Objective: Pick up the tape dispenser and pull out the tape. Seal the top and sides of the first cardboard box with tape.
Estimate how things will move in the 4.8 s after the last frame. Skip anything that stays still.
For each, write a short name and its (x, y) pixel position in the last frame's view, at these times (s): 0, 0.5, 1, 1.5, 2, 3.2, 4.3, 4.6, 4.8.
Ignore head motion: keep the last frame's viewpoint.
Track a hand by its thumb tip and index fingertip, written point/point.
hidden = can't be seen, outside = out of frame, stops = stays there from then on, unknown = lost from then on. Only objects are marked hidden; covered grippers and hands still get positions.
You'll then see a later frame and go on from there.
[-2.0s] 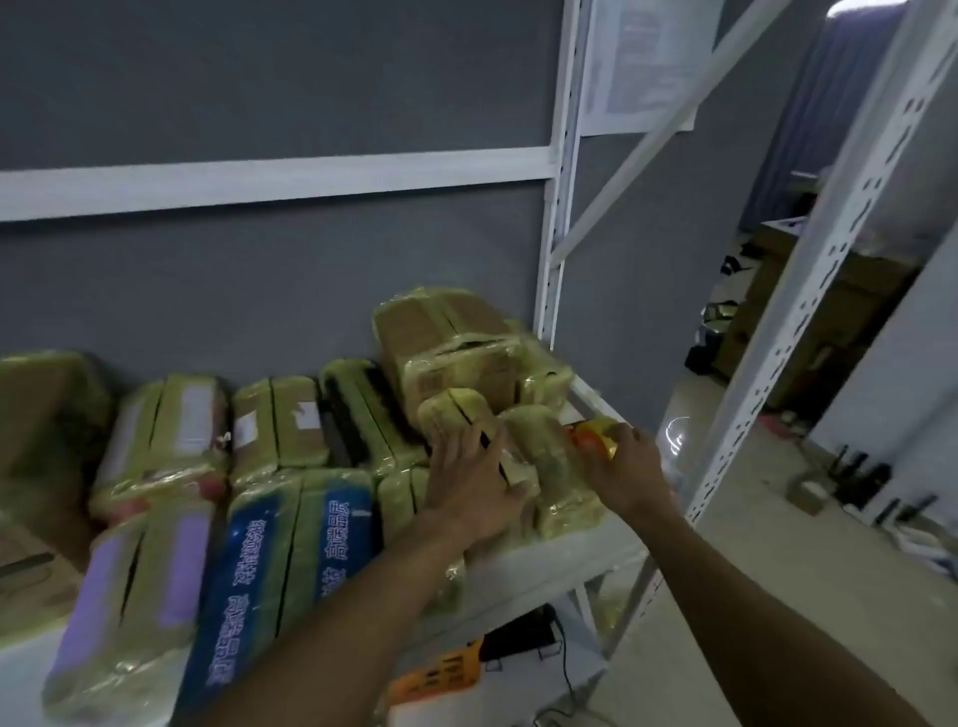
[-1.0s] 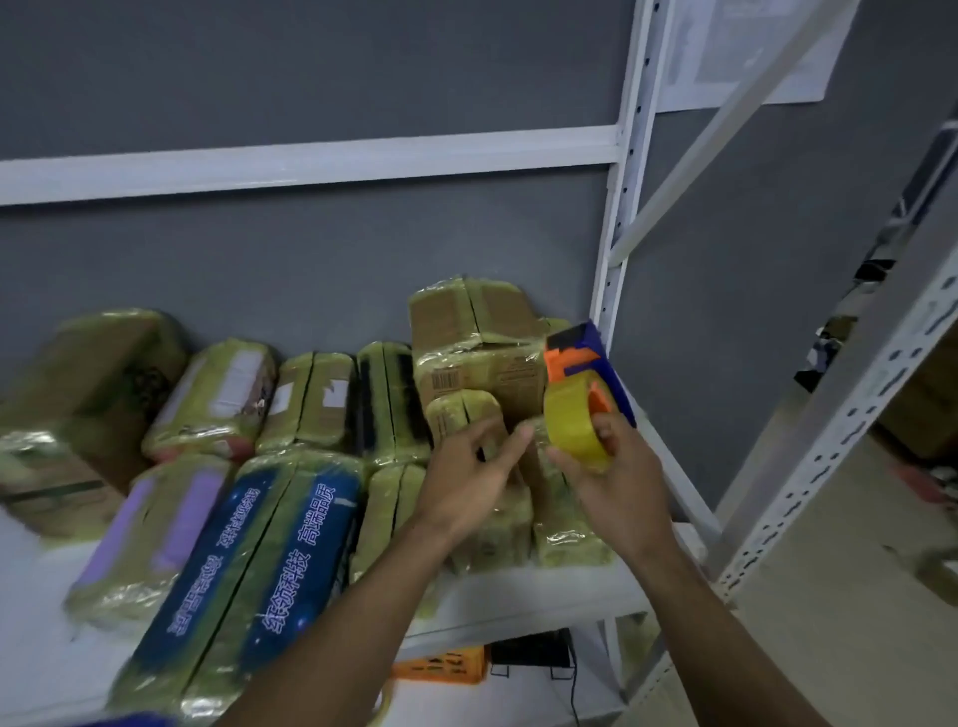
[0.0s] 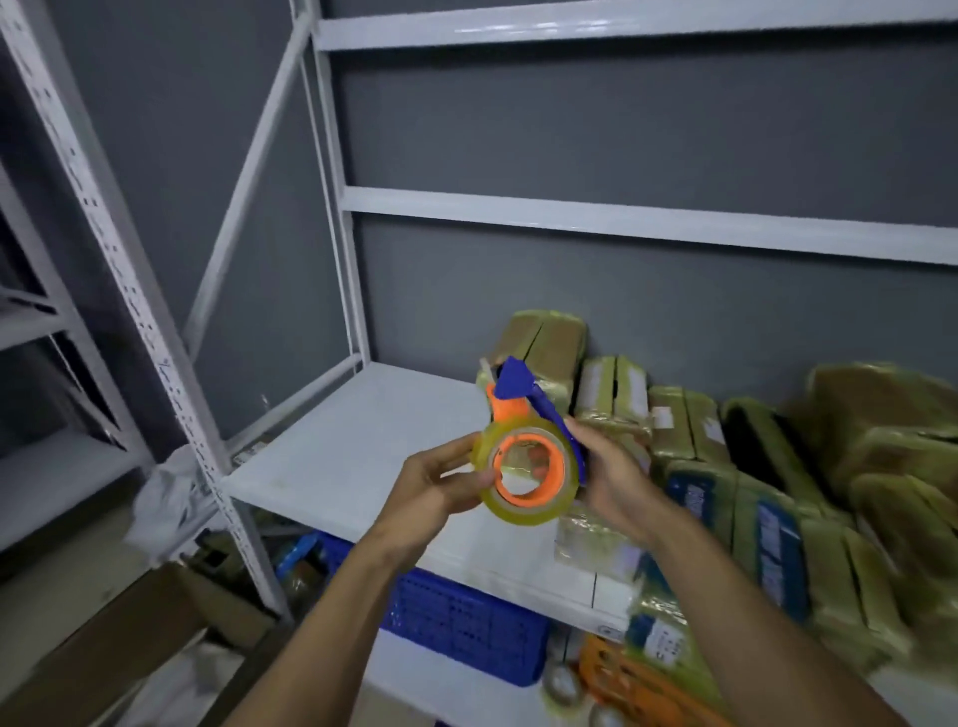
blue and orange tape dispenser: (527, 442) (550, 352) (555, 309) (445, 297) (377, 307) (356, 316) (352, 313) (340, 313) (351, 315)
brown cardboard box with panda logo: (536, 360) (521, 401) (524, 406) (461, 411) (406, 413) stops
left hand: (496, 469)/(501, 438) (498, 380)/(490, 366) (522, 387)/(521, 357) (385, 379)/(407, 352) (348, 379)/(352, 335) (300, 313)/(315, 322) (316, 316)/(321, 320) (294, 324)/(298, 329) (277, 338)/(275, 337)
right hand: (554, 417)/(530, 434) (555, 343)/(550, 365) (548, 314)/(560, 330) (444, 284)/(460, 310) (378, 293)/(395, 319) (347, 312)/(364, 312) (344, 307)/(362, 308) (327, 307)/(349, 310) (331, 305)/(363, 313)

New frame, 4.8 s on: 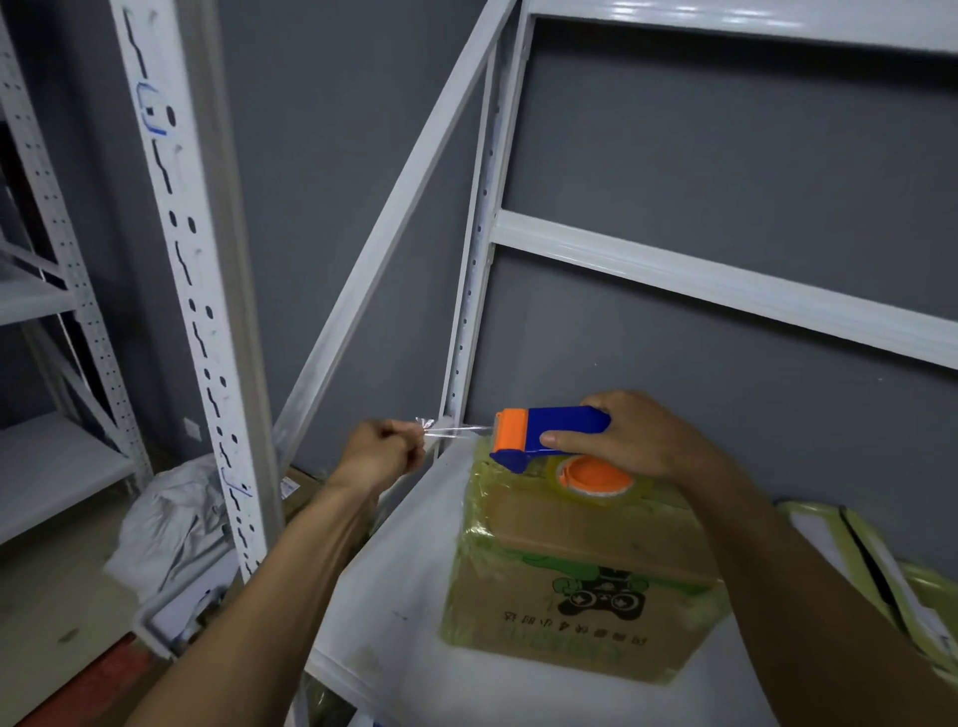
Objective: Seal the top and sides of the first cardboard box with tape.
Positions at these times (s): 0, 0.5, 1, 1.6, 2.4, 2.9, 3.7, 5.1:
blue and orange tape dispenser: (566, 445) (557, 447) (570, 453) (561, 459) (527, 457) (528, 453) (549, 463) (553, 470)
brown cardboard box with panda logo: (581, 570) (581, 570) (581, 570) (581, 570) (547, 568) (547, 566) (551, 570) (533, 569)
left hand: (414, 439)/(421, 447) (399, 429)/(403, 441) (430, 476)/(416, 489) (466, 506)/(444, 508) (443, 458)/(456, 432) (437, 457)/(457, 434) (467, 448)/(459, 427) (465, 468)/(482, 439)
right hand: (549, 434)/(571, 435) (536, 431)/(565, 441) (545, 428)/(585, 445) (531, 443)/(560, 423) (524, 444)/(517, 414) (526, 442)/(526, 412) (547, 447)/(544, 414) (552, 454)/(558, 420)

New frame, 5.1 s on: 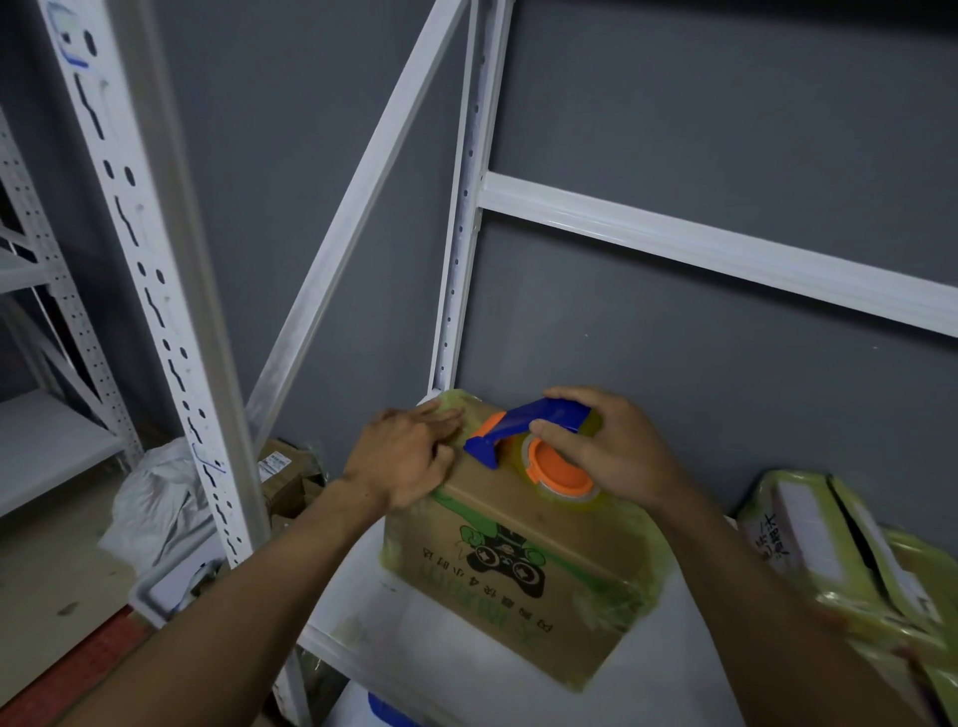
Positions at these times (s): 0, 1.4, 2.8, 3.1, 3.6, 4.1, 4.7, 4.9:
blue and orange tape dispenser: (539, 441) (552, 452) (594, 476) (583, 460) (592, 464) (606, 481) (616, 487) (625, 494)
brown cardboard box with panda logo: (519, 540) (511, 536) (509, 528) (508, 517) (505, 513) (507, 510) stops
left hand: (449, 440)/(467, 410) (464, 447)/(486, 420) (499, 466)/(531, 438) (493, 443)/(528, 425) (491, 439)/(526, 424) (511, 431)/(527, 422) (507, 458)/(544, 441) (510, 454)/(546, 441)
right hand: (538, 425)/(544, 391) (552, 424)/(560, 398) (590, 455)/(601, 425) (577, 435)/(590, 410) (587, 441)/(602, 414) (602, 451)/(612, 429) (615, 458)/(623, 424) (624, 467)/(631, 432)

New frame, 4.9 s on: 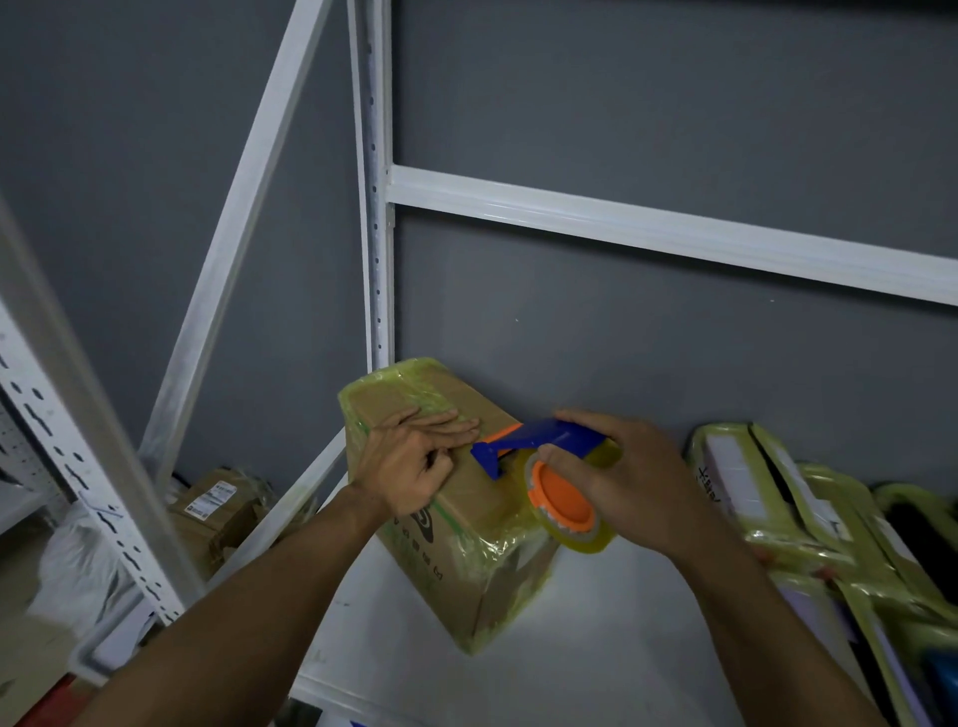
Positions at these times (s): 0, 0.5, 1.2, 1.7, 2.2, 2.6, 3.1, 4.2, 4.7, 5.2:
blue and orange tape dispenser: (549, 472) (546, 474) (560, 476) (578, 503) (589, 511) (607, 537) (615, 559) (613, 612) (609, 611) (634, 680)
brown cardboard box with panda logo: (449, 502) (457, 493) (456, 490) (463, 483) (470, 478) stops
left hand: (443, 450)/(480, 431) (451, 444)/(486, 422) (453, 454)/(488, 436) (454, 454)/(490, 426) (482, 470)/(519, 451) (482, 468)/(514, 452) (512, 503)/(540, 458) (536, 518)/(539, 462) (547, 493)/(541, 453) (549, 496)/(541, 456)
right hand: (544, 447)/(550, 411) (542, 444)/(552, 410) (559, 438)/(566, 417) (577, 470)/(580, 441) (585, 483)/(594, 477) (603, 529)/(607, 495) (613, 562)/(629, 526) (599, 604)/(619, 547) (592, 608)/(624, 538) (621, 680)/(652, 598)

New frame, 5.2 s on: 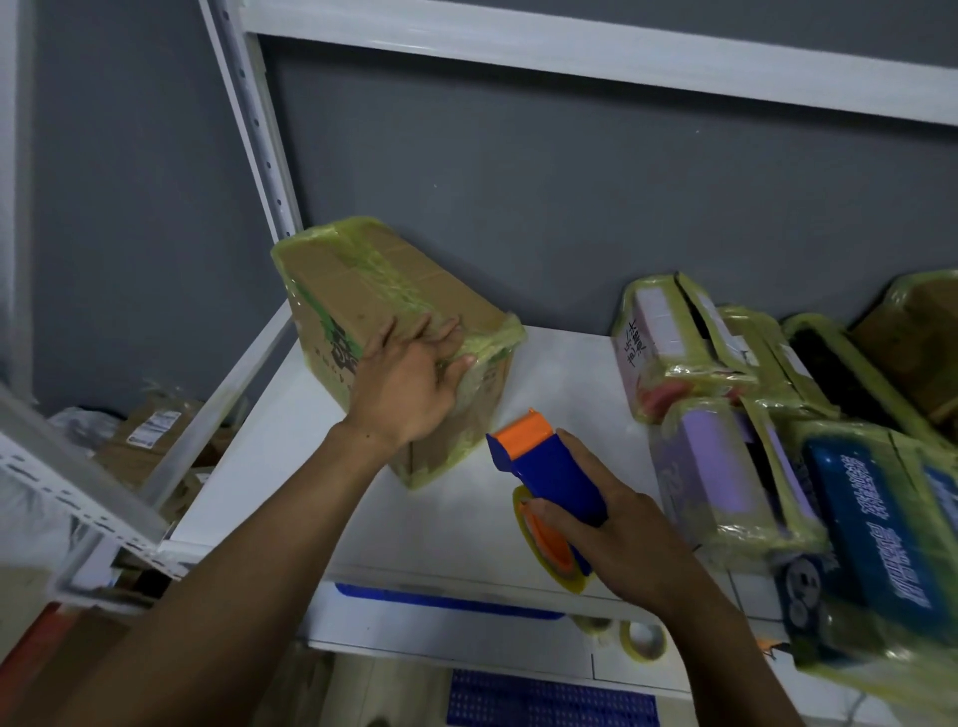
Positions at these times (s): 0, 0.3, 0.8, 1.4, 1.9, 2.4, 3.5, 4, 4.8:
blue and orange tape dispenser: (549, 492) (523, 479) (524, 477) (526, 475) (505, 462) (505, 446) (512, 480) (517, 482) (498, 441)
brown cardboard box with panda logo: (395, 345) (396, 348) (399, 349) (397, 344) (401, 347) (401, 348) (435, 341) (450, 338) (449, 332)
left hand: (469, 351)/(461, 315) (481, 369)/(460, 316) (481, 368)/(460, 317) (467, 359)/(455, 316) (469, 389)/(451, 328) (465, 394)/(443, 324) (449, 380)/(430, 325) (441, 382)/(430, 325) (434, 397)/(449, 403)
right hand: (539, 494)/(565, 422) (512, 480)/(532, 410) unknown

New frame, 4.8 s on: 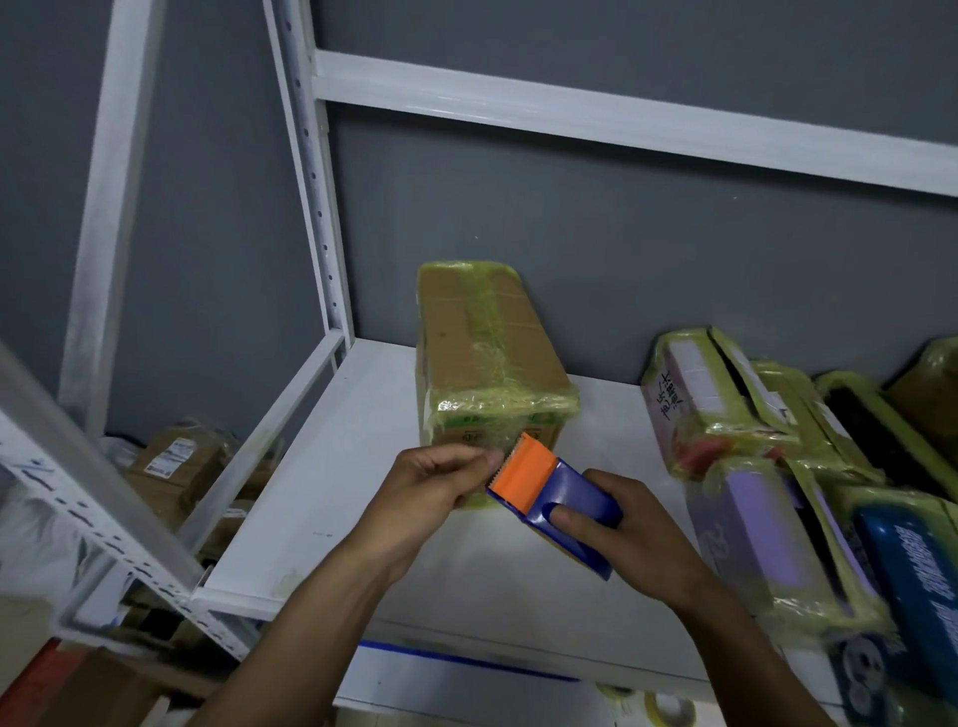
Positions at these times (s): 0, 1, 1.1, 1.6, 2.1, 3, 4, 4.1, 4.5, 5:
blue and orange tape dispenser: (555, 502) (545, 502) (538, 498) (544, 477) (495, 412) (489, 398) (508, 396) (509, 396) (529, 391) (564, 386)
left hand: (494, 456)/(508, 461) (475, 450)/(486, 454) (468, 445)/(479, 451) (403, 399)/(410, 407) (377, 396)/(387, 403) (417, 398)/(411, 384) (447, 409)/(448, 363) (449, 412)/(448, 367) (458, 414)/(461, 369) (466, 416)/(466, 373)
right hand: (548, 509)/(564, 517) (537, 509)/(558, 517) (537, 507)/(554, 516) (534, 478)/(580, 498) (470, 414)/(550, 408) (463, 407)/(540, 383) (480, 408)/(553, 394) (487, 407)/(555, 389) (512, 399)/(573, 376) (544, 401)/(608, 376)

